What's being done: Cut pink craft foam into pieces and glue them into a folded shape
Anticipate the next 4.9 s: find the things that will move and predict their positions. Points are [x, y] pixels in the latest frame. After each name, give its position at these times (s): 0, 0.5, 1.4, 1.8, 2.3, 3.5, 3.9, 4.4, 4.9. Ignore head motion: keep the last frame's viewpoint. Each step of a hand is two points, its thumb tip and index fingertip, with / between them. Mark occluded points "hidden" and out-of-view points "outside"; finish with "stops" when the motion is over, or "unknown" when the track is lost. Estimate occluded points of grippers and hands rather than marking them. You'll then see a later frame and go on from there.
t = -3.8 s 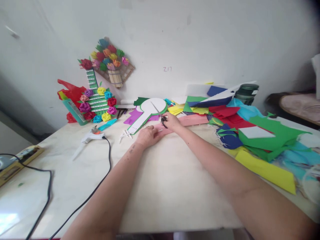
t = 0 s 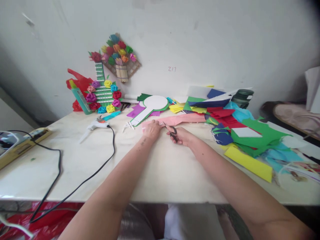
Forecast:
black-handled scissors: [171, 131] [171, 131] [174, 121] [170, 128] stops
thin white strip: [162, 126] [162, 126] [159, 126] [163, 122] [159, 112] [157, 104] [156, 104] [155, 103] [154, 102]
left hand: [163, 127]/[160, 128] [163, 127]/[160, 128] [155, 127]/[158, 124] [157, 124]/[162, 119] [152, 116]/[150, 109] [149, 117]/[148, 113] stops
right hand: [167, 125]/[168, 134] [166, 125]/[167, 134] [173, 124]/[174, 124] [169, 125]/[169, 125] [166, 114]/[165, 115] [163, 101]/[164, 104] [164, 102]/[164, 103] [160, 105]/[161, 106] [161, 103]/[161, 104]

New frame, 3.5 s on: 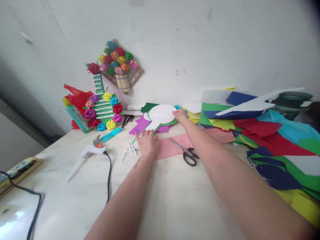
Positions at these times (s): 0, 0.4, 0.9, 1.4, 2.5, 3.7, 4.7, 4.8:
thin white strip: [165, 115] [164, 116] [162, 115] [161, 113] [162, 113] [161, 152] [161, 155] [161, 155]
right hand: [172, 112]/[173, 115] [173, 114]/[173, 114] [169, 117]/[169, 118] [169, 114]/[170, 115] [171, 116]/[170, 117] [176, 152]/[173, 151] stops

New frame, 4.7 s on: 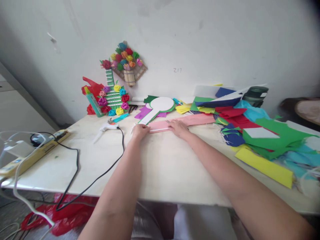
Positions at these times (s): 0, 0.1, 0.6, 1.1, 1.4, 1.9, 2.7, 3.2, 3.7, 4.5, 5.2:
black-handled scissors: hidden hidden hidden [178, 130] [176, 128] [179, 126] [189, 133] [182, 133] [183, 132] [179, 134] [177, 133]
left hand: [149, 128]/[148, 130] [149, 127]/[148, 129] [167, 133]/[164, 127] [170, 134]/[165, 128] [170, 135]/[165, 128] [169, 134]/[165, 128] [169, 134]/[167, 129] [167, 133]/[167, 128] [167, 131]/[166, 129] stops
right hand: [170, 128]/[168, 128] [170, 128]/[168, 128] [169, 128]/[168, 128] [174, 124]/[172, 124] [179, 130]/[180, 129] [179, 130]/[180, 129] [183, 130]/[187, 138] [176, 126]/[181, 138] [178, 125]/[181, 136] [175, 125]/[177, 137] [173, 125]/[175, 135]

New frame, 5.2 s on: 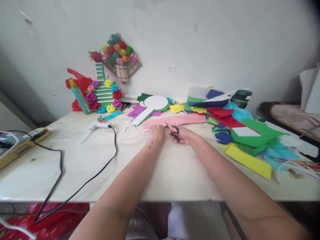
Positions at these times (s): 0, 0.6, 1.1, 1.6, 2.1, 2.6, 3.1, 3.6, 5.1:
thin white strip: [154, 129] [154, 129] [154, 129] [154, 129] [154, 129] [154, 128] [157, 125] [159, 123] [157, 123]
left hand: [160, 129]/[161, 129] [161, 128]/[161, 129] [161, 128]/[161, 129] [161, 128]/[161, 129] [161, 128]/[161, 129] [159, 129]/[159, 129] [154, 124]/[156, 125] [155, 123]/[156, 124] [164, 126]/[157, 125]

